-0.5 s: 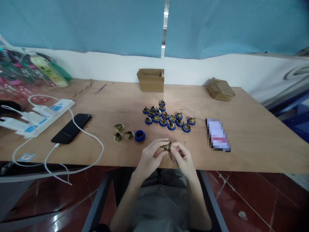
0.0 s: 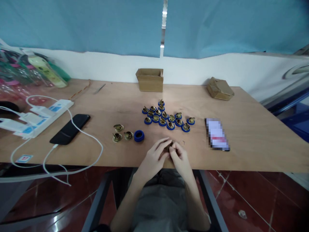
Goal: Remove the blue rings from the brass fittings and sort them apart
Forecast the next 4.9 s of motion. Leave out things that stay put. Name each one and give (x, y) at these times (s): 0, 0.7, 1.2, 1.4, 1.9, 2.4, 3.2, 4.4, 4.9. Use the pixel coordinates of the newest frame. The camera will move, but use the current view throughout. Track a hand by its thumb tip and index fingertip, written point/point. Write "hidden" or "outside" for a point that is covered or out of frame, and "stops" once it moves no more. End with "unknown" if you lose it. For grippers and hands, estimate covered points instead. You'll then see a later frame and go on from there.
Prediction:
brass fitting: (168, 147) (152, 147) (127, 120) (130, 119) (129, 122) (128, 126) stops
brass fitting: (148, 119) (148, 119) (148, 119) (148, 119) (148, 119) (152, 122) (163, 148) stops
blue ring: (148, 121) (148, 121) (148, 121) (148, 121) (148, 121) (153, 124) (162, 145) stops
left hand: (166, 151)/(173, 141) (156, 149)/(155, 141) (134, 121)/(130, 114) (136, 120)/(133, 120) (147, 122)/(143, 117) (153, 125)/(153, 121) (166, 154)/(164, 142) (168, 158)/(166, 143) (168, 157)/(165, 143)
right hand: (169, 147)/(172, 154) (176, 145)/(174, 145) (174, 145)/(173, 147) (175, 145)/(173, 146) (175, 145)/(173, 146) (177, 146)/(174, 145) (168, 148)/(167, 145) stops

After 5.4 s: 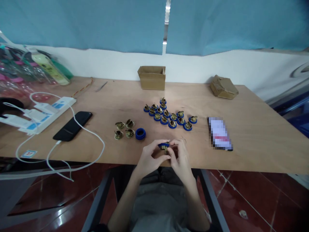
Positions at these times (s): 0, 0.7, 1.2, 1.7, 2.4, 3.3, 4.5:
blue ring: (164, 145) (162, 146) (164, 153) (136, 128) (140, 132) stops
left hand: (170, 156)/(168, 142) (164, 149)/(164, 139) (164, 151)/(164, 149) (135, 128)/(136, 124) (136, 129)/(137, 127) (164, 145)/(166, 141) (163, 144)/(169, 143)
right hand: (171, 147)/(170, 146) (173, 150)/(170, 147) (171, 149)/(172, 154) (171, 146)/(174, 153) (171, 147)/(174, 153) (165, 152)/(168, 156) (171, 148)/(180, 160)

